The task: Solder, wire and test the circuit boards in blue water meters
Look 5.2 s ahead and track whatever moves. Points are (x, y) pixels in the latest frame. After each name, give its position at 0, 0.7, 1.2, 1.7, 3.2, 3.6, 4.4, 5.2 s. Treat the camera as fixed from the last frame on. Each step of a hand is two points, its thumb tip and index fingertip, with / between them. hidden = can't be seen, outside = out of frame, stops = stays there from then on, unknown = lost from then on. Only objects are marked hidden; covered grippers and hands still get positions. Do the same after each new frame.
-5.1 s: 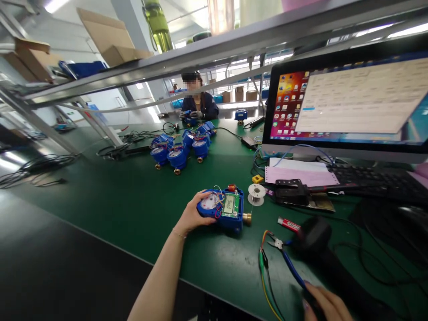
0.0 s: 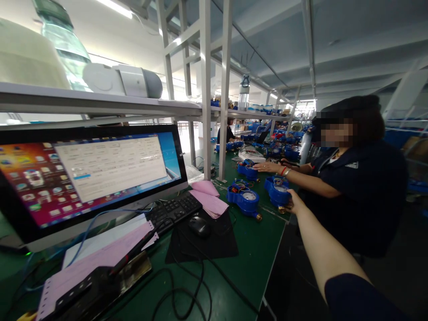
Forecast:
black barcode scanner: hidden outside outside hidden hidden (181, 311) (181, 311) hidden
blue water meter: (278, 191) (275, 196) (251, 242) outside hidden hidden hidden hidden
black and red soldering iron: (134, 251) (134, 251) (134, 251) (134, 251) (134, 251) (134, 251) (160, 231) outside

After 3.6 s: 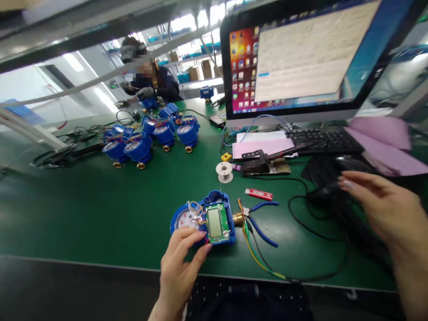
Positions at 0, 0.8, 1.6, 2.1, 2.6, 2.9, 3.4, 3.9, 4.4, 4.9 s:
black and red soldering iron: (294, 150) (333, 146) (281, 220) (278, 219) (276, 218) (274, 213) (275, 215) stops
left hand: (208, 243)/(204, 235) (205, 242)/(206, 241) (205, 241)/(205, 245) (205, 241)/(205, 240) (206, 242)/(205, 243) (208, 243)/(204, 243) (204, 237)/(204, 243) (200, 234)/(201, 236) (208, 242)/(207, 238) (206, 241)/(206, 242)
right hand: (343, 177)/(344, 168) (300, 145)/(305, 153) (262, 218)/(261, 221) (255, 218)/(256, 221) (252, 217)/(253, 221) (248, 212)/(251, 218) (247, 211)/(251, 222) stops

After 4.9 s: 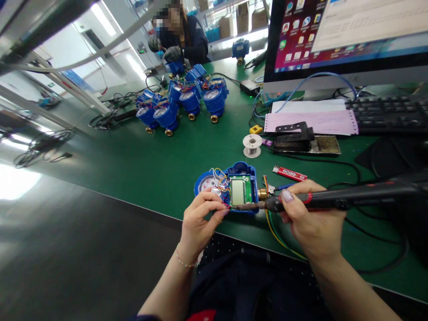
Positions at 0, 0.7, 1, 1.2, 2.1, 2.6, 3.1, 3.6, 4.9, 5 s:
black and red soldering iron: (321, 200) (321, 196) (336, 206) (348, 219) (326, 219) (310, 279) (303, 277) (293, 279) (309, 278) (313, 276)
left hand: (227, 209)/(227, 210) (223, 207)/(224, 207) (198, 225)/(199, 228) (167, 236)/(163, 245) (223, 202)/(226, 206) (226, 208)/(227, 207) (225, 208)/(226, 209) (224, 208)/(226, 209) (220, 207)/(220, 211) (218, 207)/(218, 211)
right hand: (280, 191)/(283, 201) (279, 188)/(282, 201) (298, 194)/(302, 205) (313, 203)/(315, 211) (289, 208)/(290, 214) (283, 261)/(280, 260) (277, 256)/(269, 249) (275, 255)/(267, 252) (285, 257)/(277, 257) (285, 258)/(278, 259)

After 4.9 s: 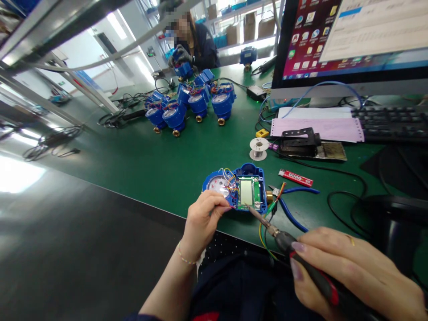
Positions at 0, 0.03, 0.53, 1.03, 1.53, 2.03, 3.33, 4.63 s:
blue water meter: (235, 189) (235, 189) (233, 192) (233, 190) (236, 191) (236, 190) (245, 191) (247, 191)
blue-handled cutting pliers: (290, 202) (290, 202) (290, 202) (290, 202) (291, 202) (314, 205) (266, 207) (249, 203)
black and red soldering iron: (318, 276) (321, 275) outside (348, 137) stops
left hand: (228, 206)/(229, 209) (227, 206)/(227, 209) (163, 239)/(162, 223) (228, 210)/(217, 184) (228, 206)/(218, 185) stops
right hand: (294, 255)/(288, 253) (295, 256)/(288, 256) outside (337, 130)/(337, 136) (298, 232)/(294, 189) (340, 217)/(338, 223) (297, 224)/(277, 196) (285, 208)/(269, 189)

